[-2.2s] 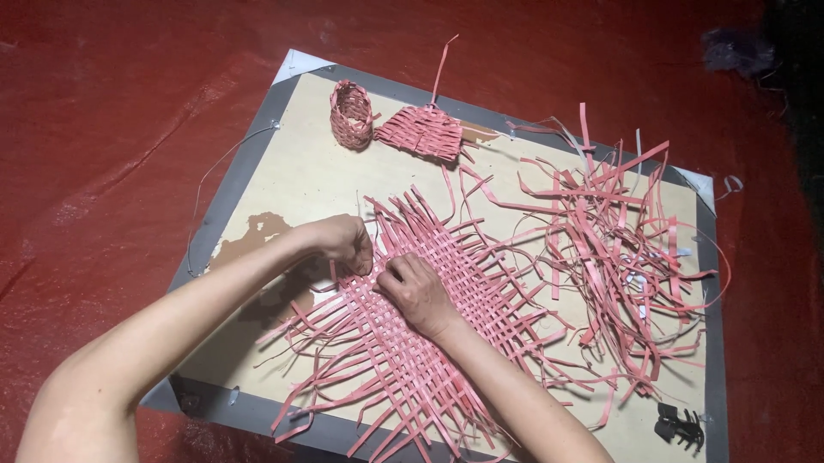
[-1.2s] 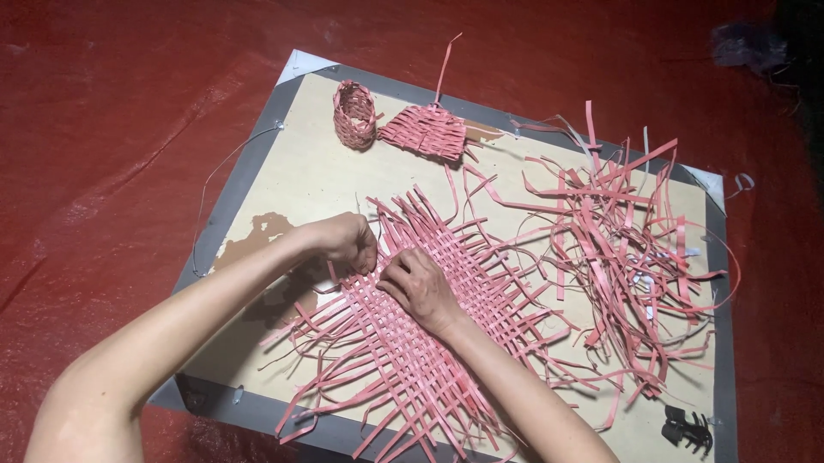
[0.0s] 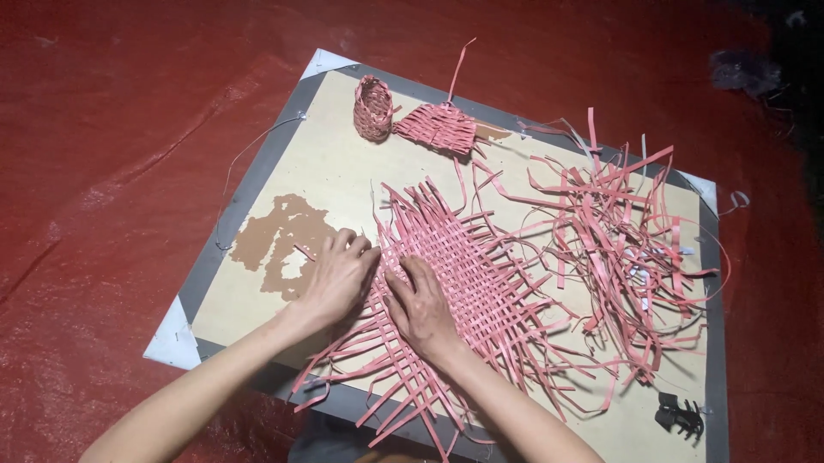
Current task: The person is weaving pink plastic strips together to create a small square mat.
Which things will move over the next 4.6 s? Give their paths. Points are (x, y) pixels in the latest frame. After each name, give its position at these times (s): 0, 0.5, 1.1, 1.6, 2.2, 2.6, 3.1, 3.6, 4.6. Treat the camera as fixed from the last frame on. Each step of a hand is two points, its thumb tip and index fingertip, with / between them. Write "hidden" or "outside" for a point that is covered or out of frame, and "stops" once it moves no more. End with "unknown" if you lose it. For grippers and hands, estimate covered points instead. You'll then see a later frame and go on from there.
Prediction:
left hand: (370, 265)/(371, 261) (374, 268)/(380, 258) (375, 268)/(380, 258) (383, 254)/(377, 259) (379, 260)/(369, 265) (387, 262)/(372, 262) (381, 254)/(373, 256) (373, 255)/(371, 256) (366, 257)/(374, 250)

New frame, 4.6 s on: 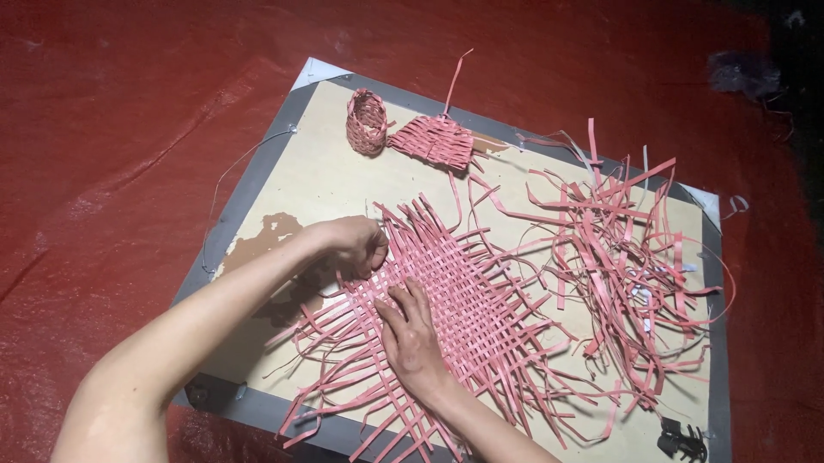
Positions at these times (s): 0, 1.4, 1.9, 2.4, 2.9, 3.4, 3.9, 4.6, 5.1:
left hand: (364, 278)/(372, 270) (366, 275)/(371, 264) (371, 274)/(370, 259) (370, 270)/(354, 258) (381, 267)/(375, 256) (353, 254)/(349, 253) (380, 300)/(374, 287) (368, 257)/(356, 261) (345, 244)/(339, 240)
right hand: (385, 323)/(374, 302) (408, 322)/(391, 302) (405, 323)/(390, 302) (408, 323)/(391, 302) (411, 318)/(395, 299) (408, 301)/(410, 270) (413, 291)/(415, 264) (417, 290)/(417, 263) (445, 273)/(443, 255)

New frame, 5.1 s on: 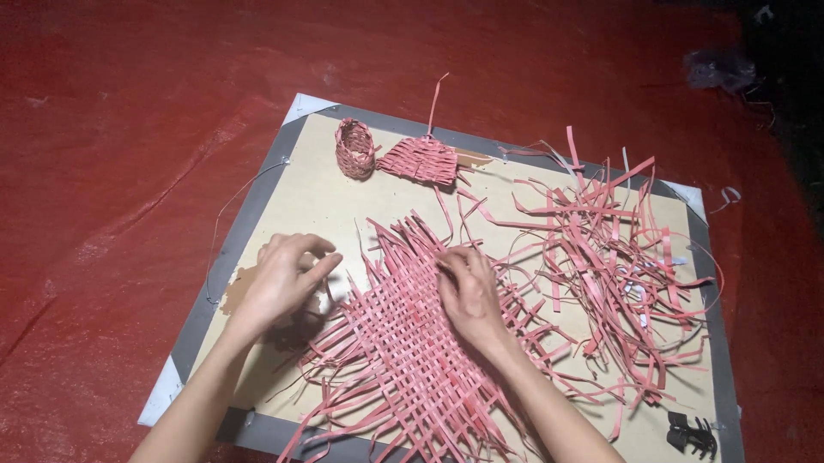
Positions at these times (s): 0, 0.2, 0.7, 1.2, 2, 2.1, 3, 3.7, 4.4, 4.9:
left hand: (340, 261)/(335, 258) (324, 313)/(320, 315) (345, 297)/(354, 286) (349, 297)/(355, 286) (345, 309)/(363, 301) (345, 311)/(363, 303) (334, 310)/(352, 295) (346, 302)/(350, 307) (356, 309)/(355, 308) (340, 310)/(354, 305)
right hand: (440, 283)/(437, 266) (452, 293)/(448, 275) (372, 335)/(369, 299) (376, 332)/(365, 290) (379, 323)/(372, 295) (380, 323)/(373, 296) stops

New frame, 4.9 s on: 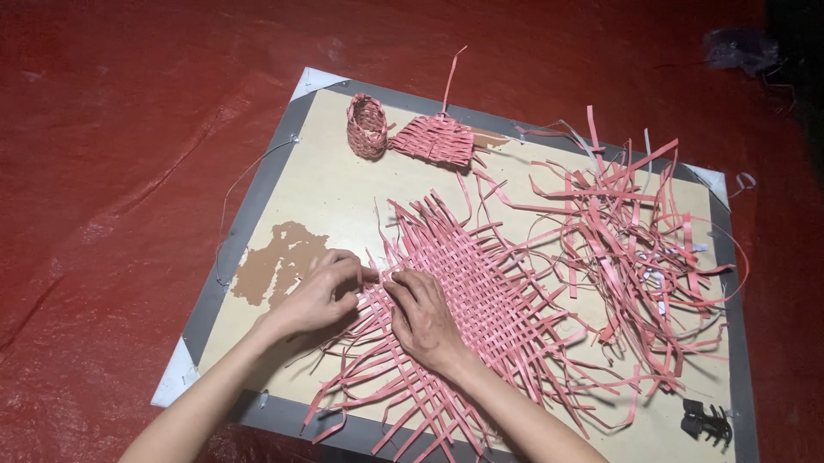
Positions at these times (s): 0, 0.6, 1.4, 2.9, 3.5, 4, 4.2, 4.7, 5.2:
left hand: (351, 296)/(366, 291) (358, 271)/(369, 270) (378, 277)/(377, 278) (371, 283)/(380, 279) (381, 275)/(376, 276) (374, 276)/(370, 265) (376, 275)/(370, 265) (387, 285)/(385, 272) (394, 280)/(395, 265)
right hand: (395, 311)/(385, 288) (399, 311)/(390, 290) (411, 304)/(399, 283) (407, 306)/(394, 291) (405, 305)/(393, 290) (422, 295)/(413, 271) (419, 295)/(409, 273) (475, 254)/(470, 232) (515, 254)/(532, 212)

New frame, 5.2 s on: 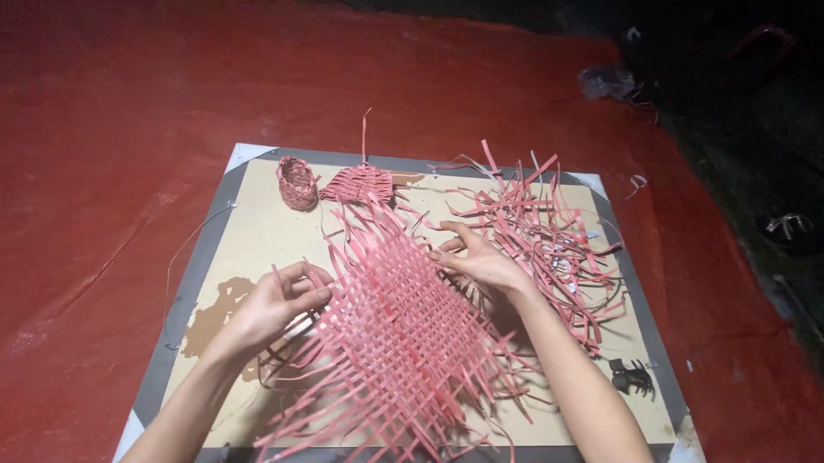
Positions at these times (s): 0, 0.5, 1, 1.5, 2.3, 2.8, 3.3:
pink woven square mat: (393, 328) (407, 323) (380, 340) (393, 344) (376, 342) (383, 341) (385, 338)
left hand: (331, 299)/(332, 288) (320, 309)/(325, 287) (308, 367)/(306, 336) (322, 378)/(278, 388) (291, 357)/(281, 324) (385, 359)/(370, 314) (385, 328)/(372, 302)
right hand: (430, 259)/(442, 225) (477, 245)/(477, 215) (436, 325)/(427, 292) (471, 447)/(484, 400) (453, 288)/(450, 292) (506, 246)/(503, 224) (390, 317)/(405, 280)

